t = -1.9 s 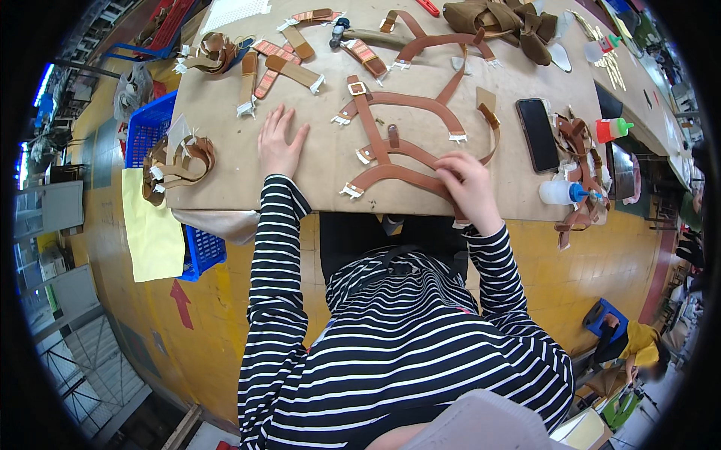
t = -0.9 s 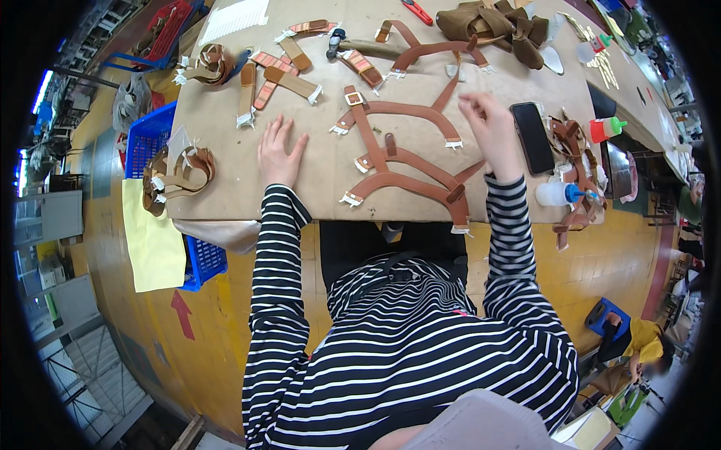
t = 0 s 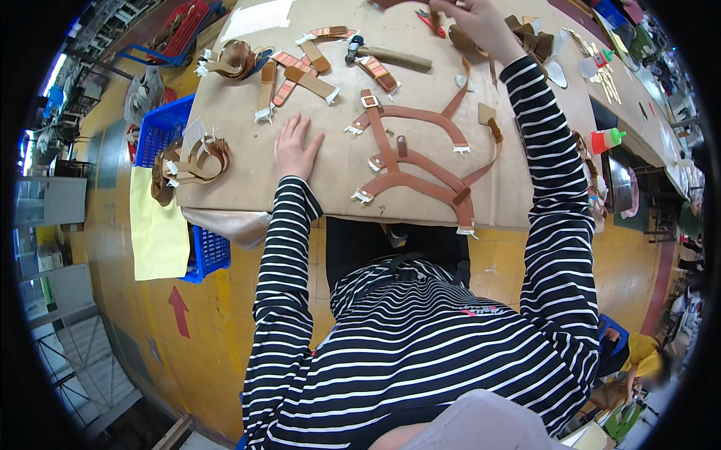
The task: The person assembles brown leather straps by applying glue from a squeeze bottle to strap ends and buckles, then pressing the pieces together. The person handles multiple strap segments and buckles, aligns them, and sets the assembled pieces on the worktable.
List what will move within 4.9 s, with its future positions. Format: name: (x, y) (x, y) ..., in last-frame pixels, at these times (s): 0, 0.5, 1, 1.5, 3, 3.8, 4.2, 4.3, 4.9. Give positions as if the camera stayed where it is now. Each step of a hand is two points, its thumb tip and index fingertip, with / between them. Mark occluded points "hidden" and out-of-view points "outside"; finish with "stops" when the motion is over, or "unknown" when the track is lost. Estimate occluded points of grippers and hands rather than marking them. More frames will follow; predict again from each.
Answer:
brown leather arched strap with buckle: (400, 179) (400, 179) (400, 179) (413, 163) (382, 189) (402, 188) (378, 191) (373, 190) (394, 210)
brown leather arched strap with buckle: (420, 160) (420, 160) (420, 160) (437, 168) (439, 198) (460, 204) (402, 185) stops
brown leather arched strap with buckle: (415, 114) (415, 114) (415, 114) (415, 114) (415, 114) (415, 114) (415, 114) (423, 140) (399, 117)
brown leather arched strap with buckle: (406, 1) (409, 100) (403, 92) stops
left hand: (319, 134)/(306, 119) (320, 134)/(306, 119) (367, 179)/(356, 173) (388, 173)/(378, 155) (345, 184)/(341, 179) (370, 160)/(372, 138) (363, 168)/(369, 154) (362, 170)/(369, 158) (360, 172)/(367, 167)
right hand: (436, 13)/(430, 5) (441, 120)/(439, 99) (436, 197)/(438, 182) (479, 190)/(485, 177) (425, 215)/(437, 190) (436, 212)/(442, 199) (397, 175)/(402, 148) (381, 165)/(384, 135) (381, 128)/(376, 122)

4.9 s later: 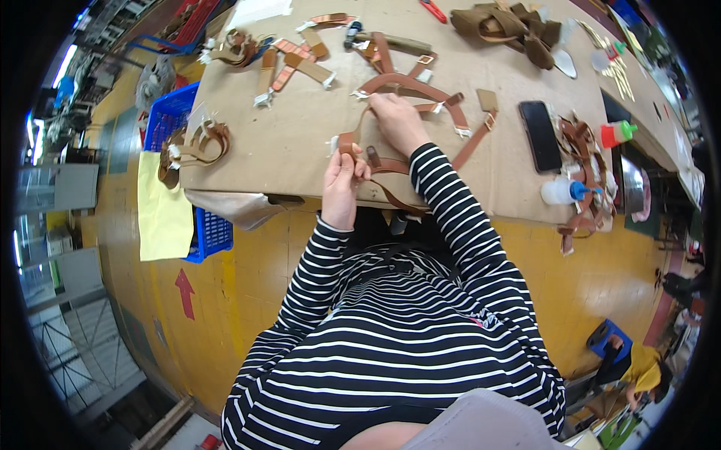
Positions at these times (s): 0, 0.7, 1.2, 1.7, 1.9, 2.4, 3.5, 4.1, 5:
brown leather arched strap with buckle: (385, 193) (372, 175) (378, 162) (379, 157) (373, 148) (406, 155) (406, 152) (400, 154) (381, 177)
brown leather arched strap with buckle: (397, 101) (372, 97) (372, 104) stops
left hand: (351, 154)/(359, 150) (333, 127)/(342, 124) (335, 144)/(342, 139) (352, 181)/(343, 173) (339, 165)/(340, 158) (343, 185)/(338, 175) (358, 191)/(345, 185) (341, 178)/(334, 166) (334, 191)/(331, 177)
right hand: (378, 112)/(374, 106) (388, 120)/(388, 113) (439, 171)/(439, 163) (408, 169)/(407, 159) (387, 169)/(384, 162) (354, 188)/(359, 183) (369, 191)/(375, 190) (496, 183)/(502, 177) (475, 203)/(477, 196)

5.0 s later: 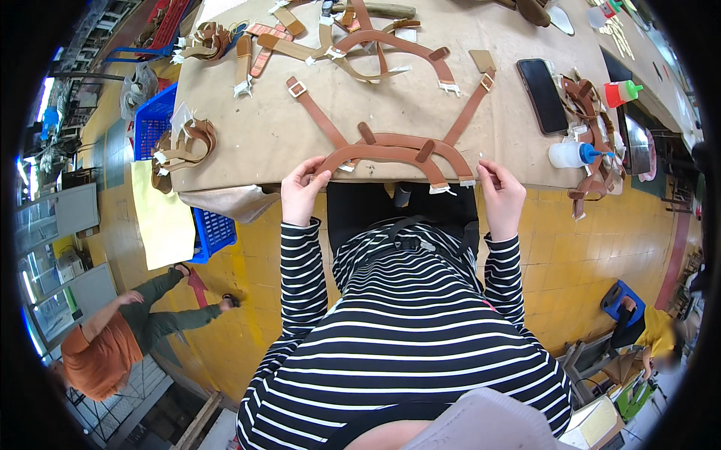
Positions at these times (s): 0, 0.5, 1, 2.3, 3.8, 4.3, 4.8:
brown leather arched strap with buckle: (377, 152) (380, 152) (379, 152) (388, 215) (422, 267) (409, 223) (396, 196)
left hand: (329, 172)/(324, 158) (391, 189)/(382, 152) (351, 182)/(330, 156) (360, 207)/(361, 179) (430, 220)/(431, 181) (392, 196)/(402, 171) (344, 160)/(343, 152)
right hand: (480, 171)/(481, 163) (400, 188)/(400, 152) (430, 176)/(442, 144) (459, 154)/(439, 170) (445, 199)/(452, 246) (409, 212)/(400, 233) (421, 200)/(423, 183)

